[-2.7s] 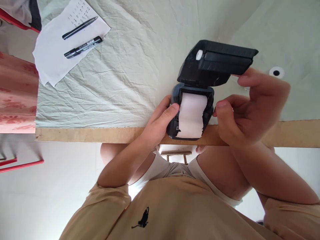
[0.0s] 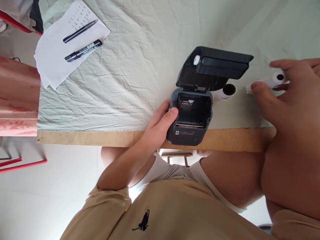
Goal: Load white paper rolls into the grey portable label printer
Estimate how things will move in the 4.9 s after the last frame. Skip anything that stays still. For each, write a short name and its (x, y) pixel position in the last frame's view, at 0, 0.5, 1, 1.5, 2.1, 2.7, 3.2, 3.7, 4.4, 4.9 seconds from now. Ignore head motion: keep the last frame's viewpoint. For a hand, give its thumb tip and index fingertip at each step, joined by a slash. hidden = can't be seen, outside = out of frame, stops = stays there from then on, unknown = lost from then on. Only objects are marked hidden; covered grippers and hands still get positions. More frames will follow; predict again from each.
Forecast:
grey portable label printer: (191, 112) (192, 112) (192, 112) (192, 113) (193, 111) (191, 114) (193, 119) (193, 116) (191, 118) (190, 112)
thick white paper roll with narrow core: (267, 81) (252, 86) (222, 118) (195, 110) (194, 118) (194, 133) (188, 143) (191, 137) (187, 140) (188, 122)
left hand: (177, 103)/(183, 109) (180, 102)/(182, 111) (183, 106)/(186, 106) (186, 108)/(187, 106) (196, 134)/(177, 83) (190, 136)/(176, 85) (198, 133)/(187, 107) (170, 102)/(187, 100) (167, 94)/(181, 111) (170, 100)/(176, 103)
right hand: (245, 82)/(271, 60) (234, 98)/(239, 72) (210, 120)/(211, 115) (201, 109)/(199, 122) (229, 114)/(228, 91) (201, 119)/(197, 127) (195, 131)/(193, 105) (193, 130)/(202, 93) (189, 133)/(197, 95) (211, 105)/(204, 97)

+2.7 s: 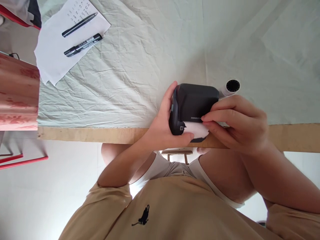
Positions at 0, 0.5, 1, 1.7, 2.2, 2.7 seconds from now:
thick white paper roll with narrow core: (195, 130) (189, 139) (192, 134) (188, 137) (189, 119) (264, 74)
left hand: (191, 133)/(177, 81) (200, 130)/(189, 104) (172, 97)/(189, 97) (169, 90)/(182, 108) (171, 95)/(177, 100) (175, 98)/(179, 100)
right hand: (203, 116)/(198, 124) (196, 128)/(196, 101) (195, 127)/(204, 89) (190, 130)/(200, 91) (215, 100)/(207, 92) (197, 110)/(195, 108)

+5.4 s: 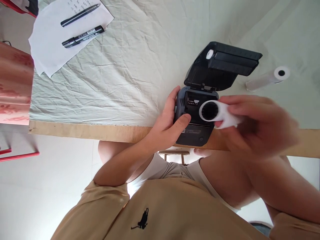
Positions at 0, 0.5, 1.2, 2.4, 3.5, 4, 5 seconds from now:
grey portable label printer: (195, 110) (194, 111) (197, 110) (199, 114) (197, 113) (199, 109) (201, 112)
thin white paper roll with wide core: hidden (200, 111) (197, 120) (194, 135) (192, 133) (198, 114) (200, 121)
left hand: (189, 114)/(182, 86) (185, 116)/(181, 87) (198, 132)/(181, 81) (179, 100)/(190, 90) (180, 93)/(187, 106) (183, 97)/(189, 106) (202, 104)/(193, 111)

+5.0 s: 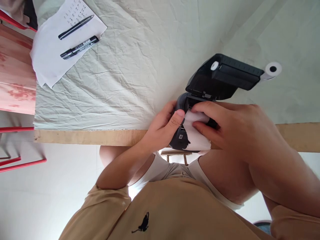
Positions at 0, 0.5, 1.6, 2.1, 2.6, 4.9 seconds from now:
thin white paper roll with wide core: (196, 121) (293, 91) (236, 93) stops
thick white paper roll with narrow core: (269, 72) (269, 72) (269, 72) (261, 73) (214, 123) (190, 143)
left hand: (193, 106)/(189, 112) (185, 98)/(187, 108) (186, 100)/(187, 108) (188, 100)/(187, 106) (188, 100)/(188, 106) (195, 135)/(185, 104)
right hand: (198, 118)/(194, 117) (304, 86)/(260, 72) (253, 83)/(270, 53) (240, 86)/(254, 57) (204, 117)/(209, 109) (194, 129)/(206, 91)

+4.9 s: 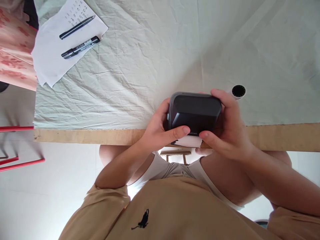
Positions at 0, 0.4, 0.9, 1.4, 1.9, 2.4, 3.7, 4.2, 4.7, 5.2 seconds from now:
grey portable label printer: (194, 118) (195, 118) (194, 115) (194, 113) (194, 115) (194, 112) stops
thin white paper roll with wide core: (238, 93) (238, 93) (238, 93) (238, 93) (238, 93) (238, 93) (238, 93) (238, 93) (238, 93) (226, 98)
thick white paper roll with narrow core: (189, 141) (190, 139) (190, 135) (189, 134) (188, 137) (192, 120) hidden (281, 73) (263, 81) (263, 81)
left hand: (195, 134)/(185, 104) (197, 130)/(189, 101) (172, 97)/(184, 108) (180, 97)/(179, 115) (171, 98)/(183, 111) (179, 102)/(185, 111) (191, 110)/(190, 107) (190, 111)/(189, 109) (191, 111)/(190, 107) (189, 112)/(190, 106)
right hand: (194, 129)/(205, 91) (194, 127)/(199, 91) (194, 125)/(208, 85) (191, 128)/(199, 84) (191, 131)/(203, 88) (223, 126)/(218, 115) unknown

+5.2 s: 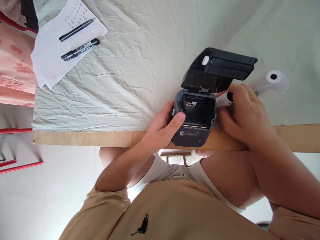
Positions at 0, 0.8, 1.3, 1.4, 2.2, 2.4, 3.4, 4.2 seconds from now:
thin white paper roll with wide core: (225, 99) (215, 113) (193, 111) (192, 117) (195, 124) (193, 130) (191, 141) (188, 137)
left hand: (189, 113)/(190, 107) (192, 114)/(190, 107) (195, 116)/(190, 107) (191, 114)/(189, 106) (196, 140)/(178, 87) (194, 140)/(177, 86) (175, 106)/(186, 96) (174, 100)/(183, 110)
right hand: (219, 107)/(214, 87) (207, 115)/(210, 112) (204, 111)/(195, 118) (199, 118)/(194, 125) (215, 110)/(241, 60) (203, 120)/(199, 100) (193, 131)/(196, 89) (191, 129)/(204, 88)

